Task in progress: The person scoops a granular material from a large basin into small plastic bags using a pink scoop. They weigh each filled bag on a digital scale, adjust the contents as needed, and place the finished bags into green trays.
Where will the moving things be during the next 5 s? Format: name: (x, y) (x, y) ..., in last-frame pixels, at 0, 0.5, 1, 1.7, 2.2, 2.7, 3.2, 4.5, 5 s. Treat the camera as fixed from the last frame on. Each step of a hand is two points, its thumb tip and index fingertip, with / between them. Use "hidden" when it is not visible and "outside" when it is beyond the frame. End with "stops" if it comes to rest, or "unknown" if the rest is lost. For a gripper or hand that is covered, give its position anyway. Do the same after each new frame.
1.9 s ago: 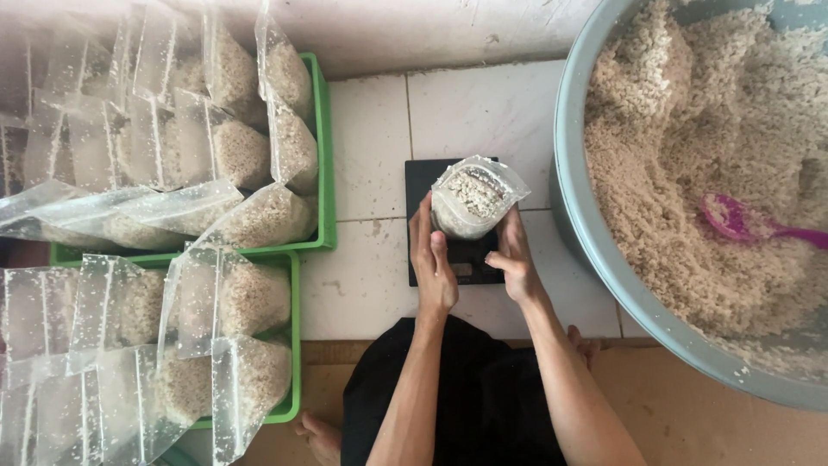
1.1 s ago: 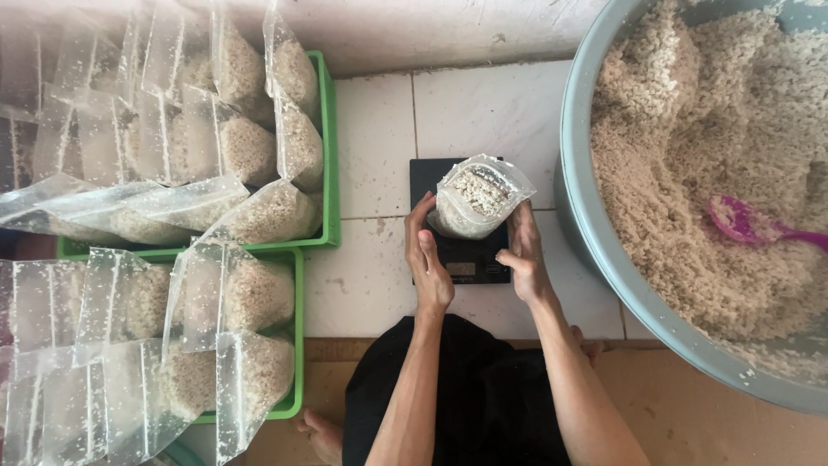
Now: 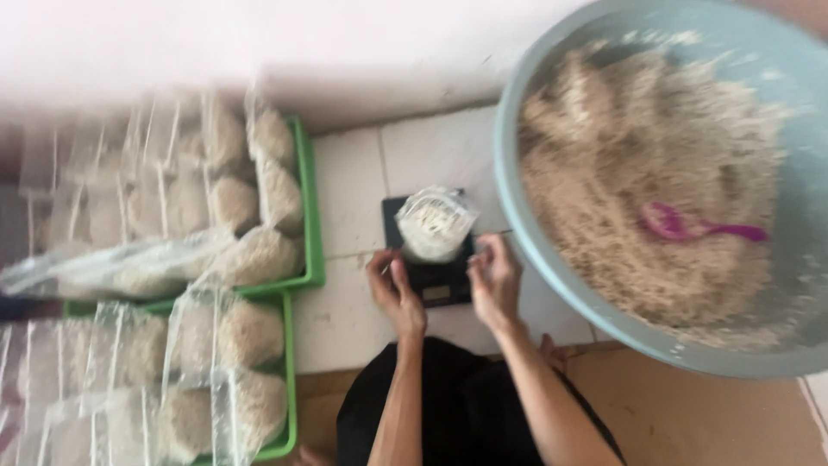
left hand: (393, 263)/(390, 253) (581, 232)/(584, 234) (783, 179)/(785, 131) outside/(788, 42) outside/(779, 53) (627, 203)/(655, 164) (703, 240)/(754, 183) (683, 217)/(711, 190) outside
right hand: (475, 262)/(476, 245) (630, 242)/(628, 244) outside outside outside (764, 255)/(752, 180) (719, 299)/(736, 199) (730, 307)/(727, 238) outside

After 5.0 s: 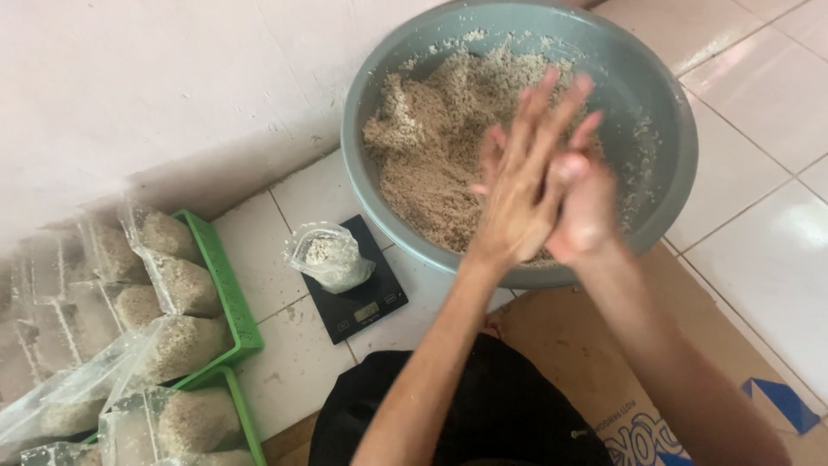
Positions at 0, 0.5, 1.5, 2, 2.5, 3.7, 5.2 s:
left hand: (571, 161)/(570, 89) (471, 193)/(471, 149) (476, 351)/(485, 343) (361, 310)/(351, 310) (322, 281)/(257, 279) (301, 259)/(302, 260) (326, 224)/(336, 221)
right hand: (607, 132)/(544, 81) (522, 198)/(512, 159) (498, 328)/(497, 328) (416, 323)/(404, 274) (353, 291)/(364, 230) (316, 322)/(357, 234) (328, 310)/(364, 231)

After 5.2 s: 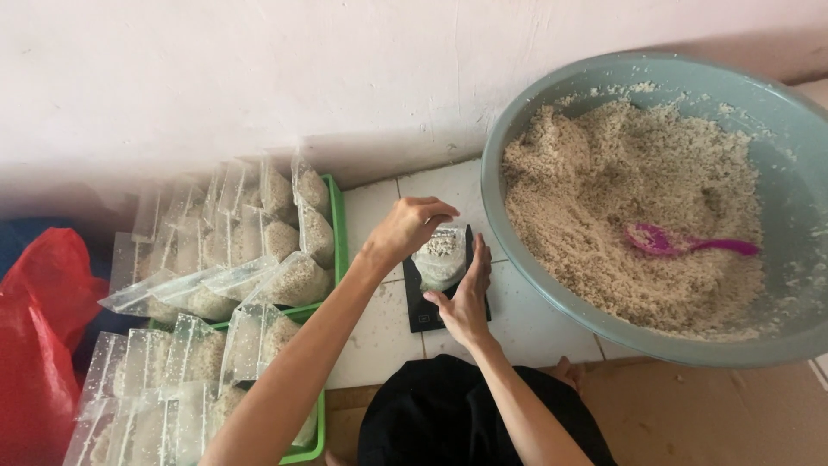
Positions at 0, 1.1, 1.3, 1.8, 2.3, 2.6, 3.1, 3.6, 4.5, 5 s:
left hand: (448, 216)/(458, 217) (596, 225)/(652, 200) (606, 218)/(614, 208) (609, 230)/(625, 218) (635, 230)/(622, 232) (629, 239)/(641, 217) (467, 261)/(458, 247) (436, 288)/(415, 264) (403, 271)/(388, 240) (393, 257)/(389, 224)
right hand: (424, 292)/(480, 233) (624, 263)/(640, 242) (624, 260)/(639, 244) (622, 260)/(637, 246) (626, 259)/(642, 243) (627, 260)/(642, 243) (561, 298)/(557, 277) (461, 281)/(475, 224) (452, 278)/(471, 238) (449, 287)/(471, 236)

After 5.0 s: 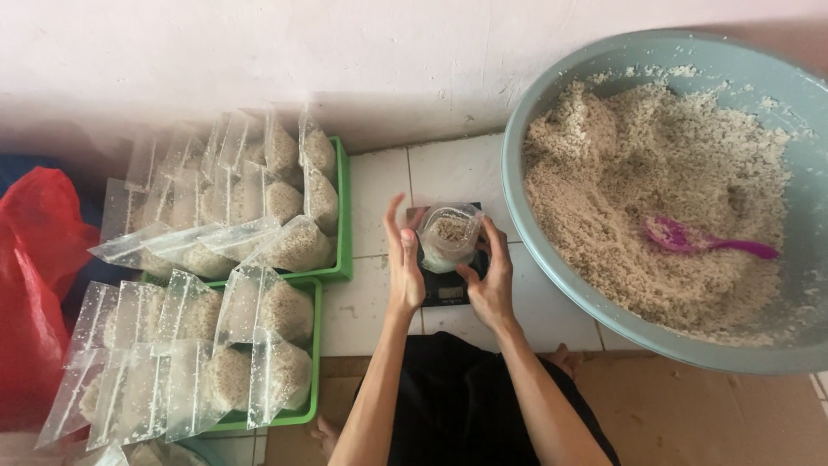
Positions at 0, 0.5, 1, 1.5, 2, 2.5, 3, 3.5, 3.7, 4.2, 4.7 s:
clear zip bag filled with grains: (449, 238) (448, 237) (449, 248) (451, 255) (450, 257) (456, 260) (461, 259) (465, 262) (463, 265) (451, 257) (448, 254)
left hand: (402, 229)/(399, 193) (400, 224)/(390, 192) (443, 246)/(440, 221) (423, 241)/(436, 240) (418, 242)/(434, 240) (434, 243)/(445, 237) (446, 248)/(451, 238) (459, 252)/(465, 238) (460, 251)/(464, 238) (423, 256)/(446, 215) (426, 248)/(439, 217)
right hand: (454, 265)/(483, 213) (449, 266)/(487, 215) (464, 242)/(467, 229) (479, 237)/(471, 245) (464, 243)/(469, 236) (471, 238)/(471, 250) (472, 238)/(470, 247) (468, 237)/(464, 245) (462, 244)/(468, 248) (473, 239)/(474, 241) (471, 235)/(472, 238)

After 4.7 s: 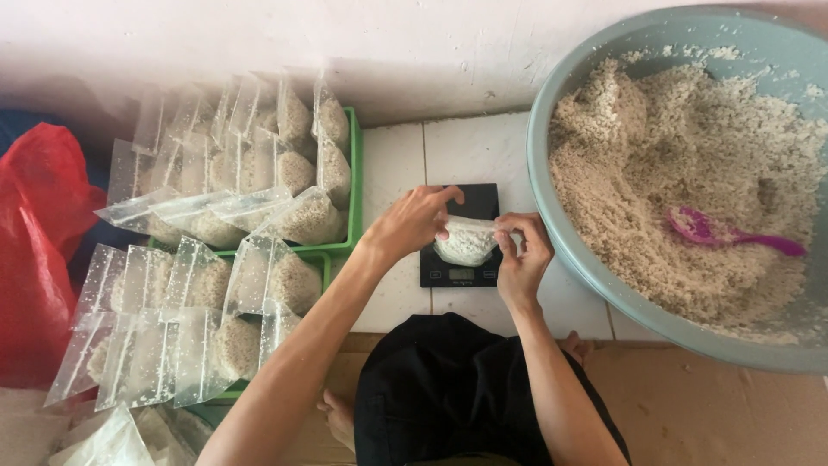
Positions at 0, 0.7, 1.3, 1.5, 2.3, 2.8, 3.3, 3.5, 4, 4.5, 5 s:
left hand: (444, 233)/(459, 202) (429, 226)/(443, 223) (425, 228)/(444, 229) (441, 237)/(447, 229) (450, 233)/(454, 229) (462, 237)/(455, 235) (461, 237)/(457, 238) (459, 241)/(458, 241) (466, 246)/(457, 206) (470, 282)/(441, 213) (474, 266)/(454, 225)
right hand: (494, 223)/(494, 225) (490, 228)/(494, 235) (480, 230)/(489, 235) (479, 227)/(486, 235) (475, 228)/(481, 230) (475, 229)/(477, 234) (487, 229)/(492, 234) (488, 230)/(491, 236) (478, 237)/(494, 213) (491, 273)/(505, 217) (499, 271)/(508, 224)

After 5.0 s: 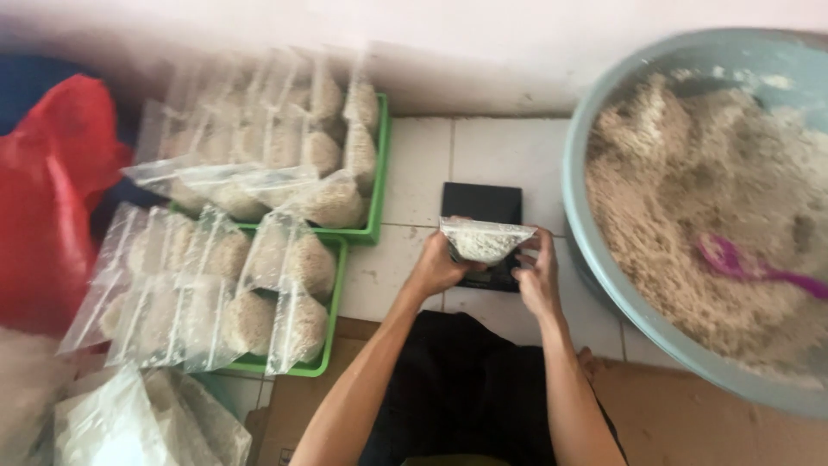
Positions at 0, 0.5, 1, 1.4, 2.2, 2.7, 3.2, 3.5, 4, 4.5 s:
clear zip bag filled with grains: (485, 241) (268, 84) (153, 110) (135, 98) (201, 71) (201, 83) (180, 103) stops
empty clear zip bag: (123, 421) (123, 421) (123, 421) (123, 421) (123, 421) (123, 421) (123, 421) outside (111, 459) outside
left hand: (491, 266)/(475, 222) (311, 117)/(263, 98) (195, 114)/(126, 132) (143, 91)/(89, 143) (195, 83)/(147, 92) (205, 94)/(149, 86) (113, 340)/(94, 343) (150, 392)/(65, 430) (105, 405)/(38, 432) (37, 425)/outside
right hand: (513, 273)/(528, 227) (503, 262)/(502, 233) (496, 260)/(491, 241) (493, 263)/(486, 243) (491, 261)/(484, 248) (495, 259)/(490, 247) (494, 265)/(488, 246) (492, 266)/(484, 249) (489, 269)/(482, 252) (488, 270)/(482, 257)

